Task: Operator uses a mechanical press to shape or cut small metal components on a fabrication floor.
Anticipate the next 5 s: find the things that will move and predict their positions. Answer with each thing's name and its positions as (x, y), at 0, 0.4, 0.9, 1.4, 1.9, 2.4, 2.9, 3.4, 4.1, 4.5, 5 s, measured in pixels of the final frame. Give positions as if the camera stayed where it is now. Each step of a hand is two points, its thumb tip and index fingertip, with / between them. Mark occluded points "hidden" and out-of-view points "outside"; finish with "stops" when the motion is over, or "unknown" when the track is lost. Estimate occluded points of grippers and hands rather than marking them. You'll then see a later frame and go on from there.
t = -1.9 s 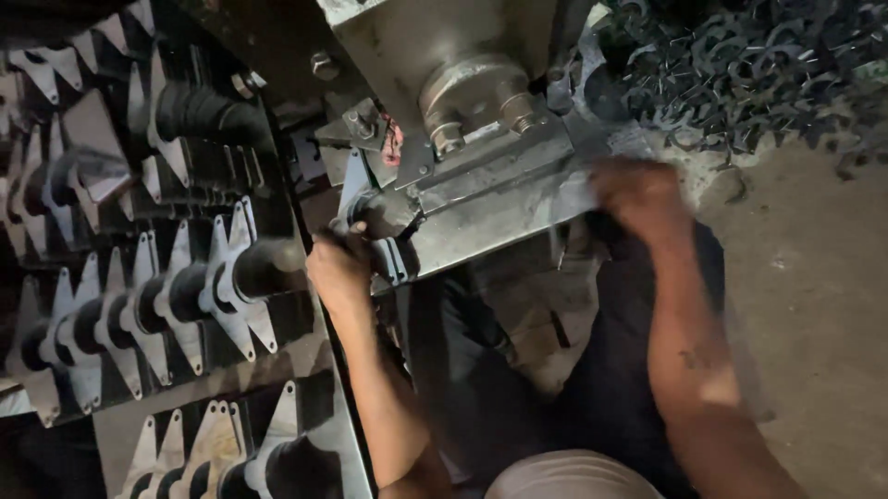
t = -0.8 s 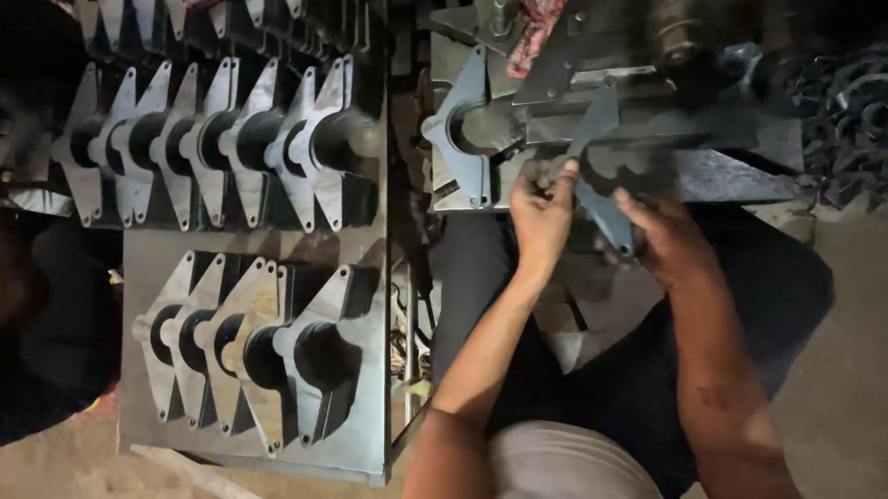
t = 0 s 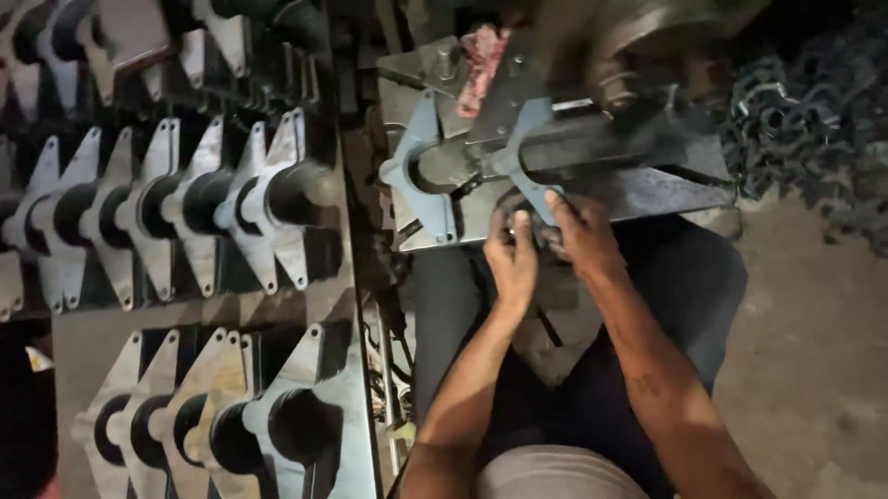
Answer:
blue-grey winged metal plate: (511, 161) (503, 162) (505, 159) (497, 161) (496, 157) (503, 158) (560, 152) (521, 171) (555, 121) (555, 121) (630, 102)
left hand: (525, 213)/(523, 198) (512, 214)/(516, 205) (510, 218)/(513, 210) (511, 219)/(512, 207) (515, 219)/(517, 212) (516, 220)/(518, 212) (542, 188)/(525, 162) (484, 160)/(479, 159) (525, 190)/(518, 178) (523, 190)/(522, 180) (543, 184)/(548, 169)
right hand: (552, 196)/(546, 210) (546, 197)/(539, 216) (546, 194)/(540, 217) (534, 190)/(530, 210) (532, 189)/(524, 209) (537, 192)/(532, 210) (624, 168)/(593, 189) (570, 180)/(561, 158) (540, 191)/(532, 164) (535, 188)/(532, 157) (603, 149)/(660, 91)

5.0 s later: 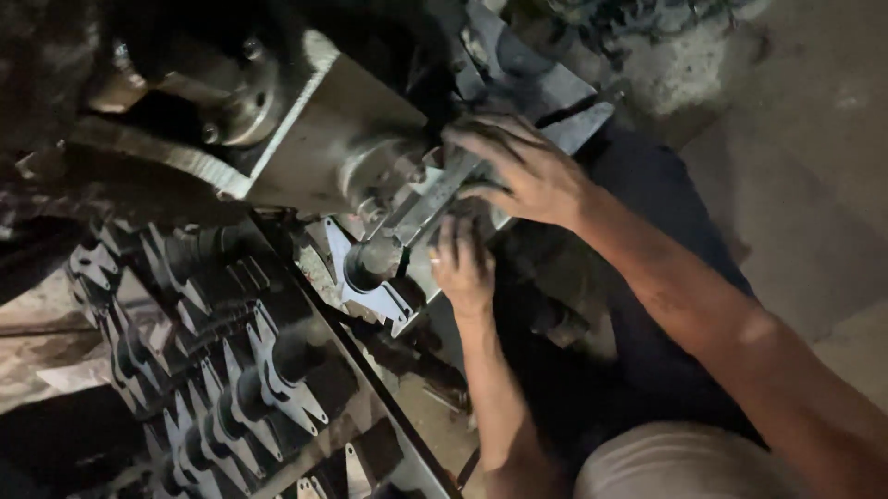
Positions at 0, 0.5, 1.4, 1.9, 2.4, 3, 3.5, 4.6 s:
blue-grey winged metal plate: (451, 155) (433, 184) (447, 175) (450, 176) (439, 181) hidden hidden hidden
blue-grey winged metal plate: (346, 287) (346, 287) (346, 287) (346, 287) (354, 269) (349, 286) (355, 291) (419, 237)
left hand: (465, 232)/(457, 221) (436, 220)/(420, 216) (438, 223)/(430, 223) (433, 223)/(424, 225) (354, 269)/(339, 288) (347, 287)/(349, 306) (355, 286)/(358, 305) (438, 248)/(444, 247)
right hand: (467, 195)/(460, 138) (493, 200)/(478, 164) (504, 163)/(487, 147) (500, 165)/(489, 149) (496, 169)/(489, 144) (461, 247)/(476, 237) (462, 260)/(466, 244) (470, 230)/(480, 242)

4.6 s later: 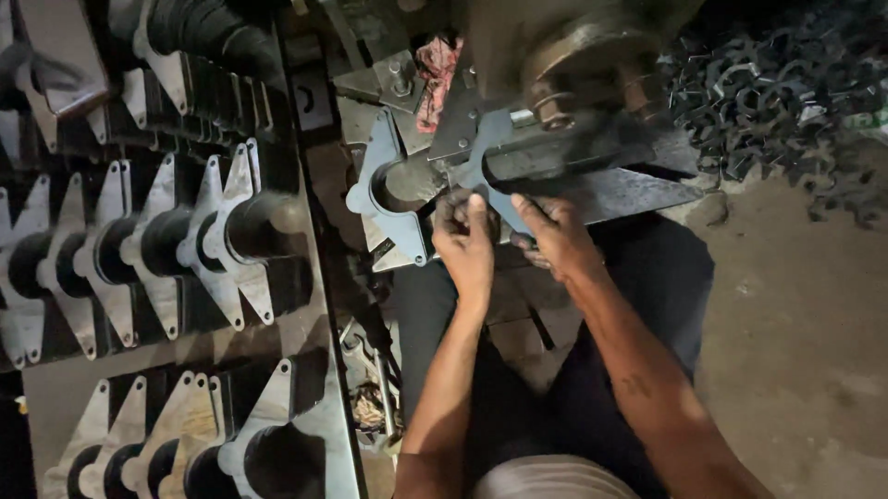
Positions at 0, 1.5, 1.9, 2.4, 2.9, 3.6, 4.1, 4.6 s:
blue-grey winged metal plate: (475, 175) (502, 172) (559, 141) (550, 130) (617, 118) (525, 125) (534, 127) (535, 131)
left hand: (474, 199)/(476, 201) (461, 168)/(459, 165) (503, 193)/(507, 176) (516, 201)/(514, 187) (533, 205)/(544, 183) (494, 180)/(471, 162) (489, 174)/(480, 172) (487, 179)/(475, 172)
right hand: (517, 199)/(513, 217) (565, 173)/(545, 168) (528, 204)/(522, 177) (526, 203)/(523, 176) (579, 176)/(626, 115) (562, 168)/(575, 134) (574, 156)/(580, 133) (564, 156)/(583, 136)

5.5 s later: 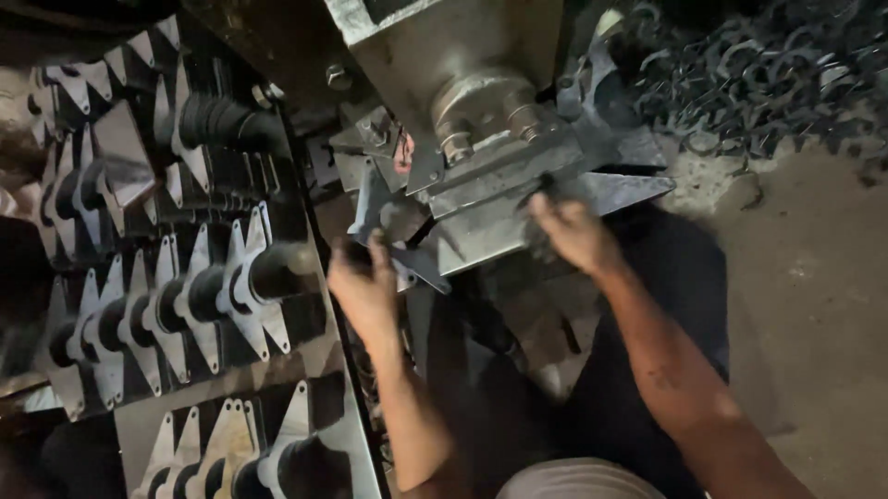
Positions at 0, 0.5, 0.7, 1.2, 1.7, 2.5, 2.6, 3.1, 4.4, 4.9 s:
blue-grey winged metal plate: (368, 236) (445, 230) (441, 227) (440, 226) (472, 220) (502, 199) (508, 178) (499, 175) (519, 173) (498, 169)
left hand: (380, 236)/(371, 246) (448, 241)/(456, 258) (447, 246)/(455, 252) (456, 249)/(458, 250) (459, 252)/(437, 240) (470, 243)/(465, 226) (472, 247)/(468, 239) (472, 255)/(466, 251) (483, 247)/(474, 245) (466, 220)/(456, 207)
right hand: (537, 203)/(546, 240) (484, 244)/(487, 260) (483, 239)/(486, 254) (483, 232)/(481, 252) (517, 201)/(494, 230) (491, 253)/(484, 248) (490, 245)/(480, 236) (485, 248)/(476, 232) (487, 230)/(497, 176) (519, 207)/(534, 170)

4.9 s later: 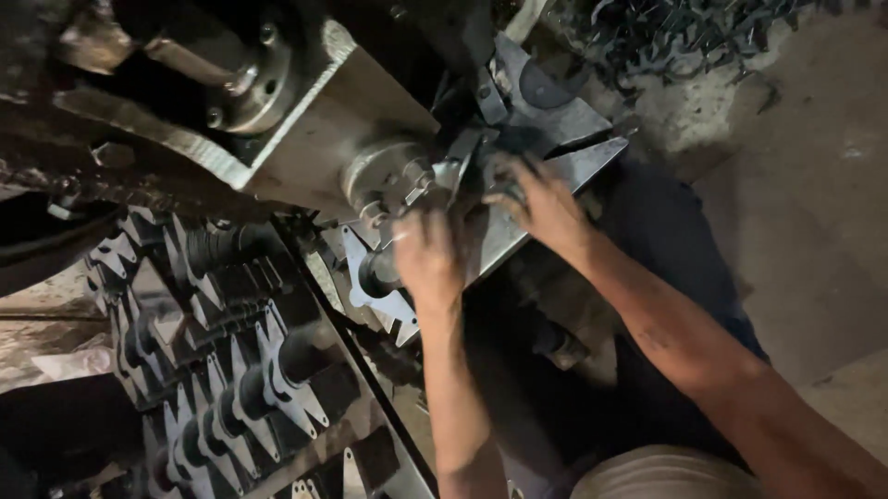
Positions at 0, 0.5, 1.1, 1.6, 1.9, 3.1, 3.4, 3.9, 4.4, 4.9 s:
blue-grey winged metal plate: (458, 169) (448, 182) (457, 187) (460, 188) (457, 194) hidden hidden hidden hidden hidden
blue-grey winged metal plate: (359, 292) (359, 292) (359, 292) (359, 292) (358, 282) (446, 257) (445, 249) (448, 250) (448, 245) (430, 253)
left hand: (450, 221)/(437, 212) (447, 238)/(432, 239) (443, 237)/(431, 233) (443, 233)/(430, 231) (386, 268)/(363, 276) (456, 260)/(467, 269) (476, 274)/(478, 276) (504, 287)/(499, 283) (504, 296)/(504, 292) (490, 297)/(474, 290)
right hand: (495, 195)/(498, 154) (502, 193)/(493, 171) (511, 184)/(504, 169) (508, 184)/(503, 172) (490, 200)/(501, 184) (502, 257)/(514, 268) (507, 247)/(520, 258) (501, 255)/(504, 265) (500, 249)/(511, 261) (488, 238)/(493, 257)

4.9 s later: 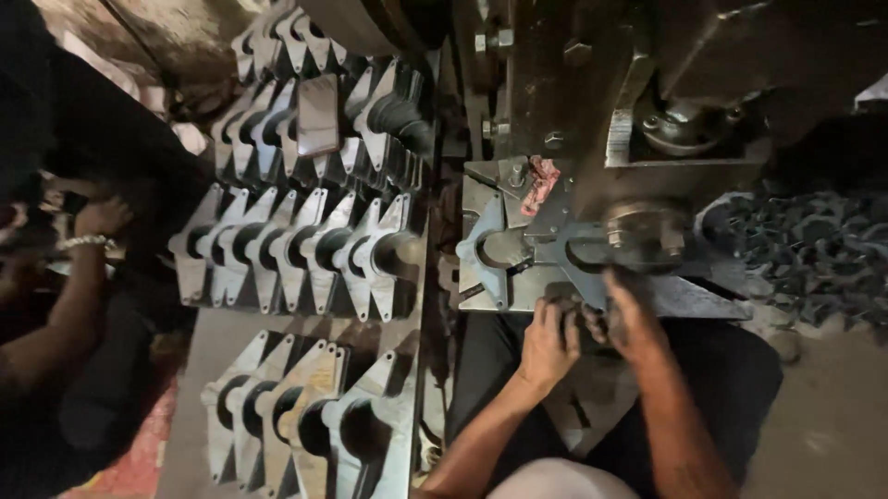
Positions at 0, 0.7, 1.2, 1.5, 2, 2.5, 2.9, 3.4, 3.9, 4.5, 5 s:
blue-grey winged metal plate: (558, 252) (603, 262) (621, 245) (620, 251) (671, 247) (612, 241) (610, 256) (613, 255) (614, 252) hidden hidden
blue-grey winged metal plate: (468, 251) (468, 251) (468, 251) (468, 251) (468, 251) (468, 251) (468, 251) (468, 251) (468, 251) (455, 240) (537, 286)
left hand: (569, 322)/(564, 307) (565, 262)/(564, 260) (585, 313)/(590, 305) (584, 316)/(587, 305) (612, 300)/(626, 282) (578, 266)/(559, 251) (570, 273)/(565, 267) (570, 269)/(567, 263) (568, 267)/(557, 261) (456, 237)/(438, 253) (544, 281)/(533, 285)
right hand: (611, 279)/(594, 295) (636, 300)/(630, 301) (586, 302)/(590, 278) (590, 307)/(594, 278) (645, 286)/(669, 253) (636, 291)/(646, 255) (645, 284)/(649, 265) (646, 276)/(650, 272) (647, 274)/(656, 257) (724, 277)/(726, 273) (582, 317)/(566, 330)

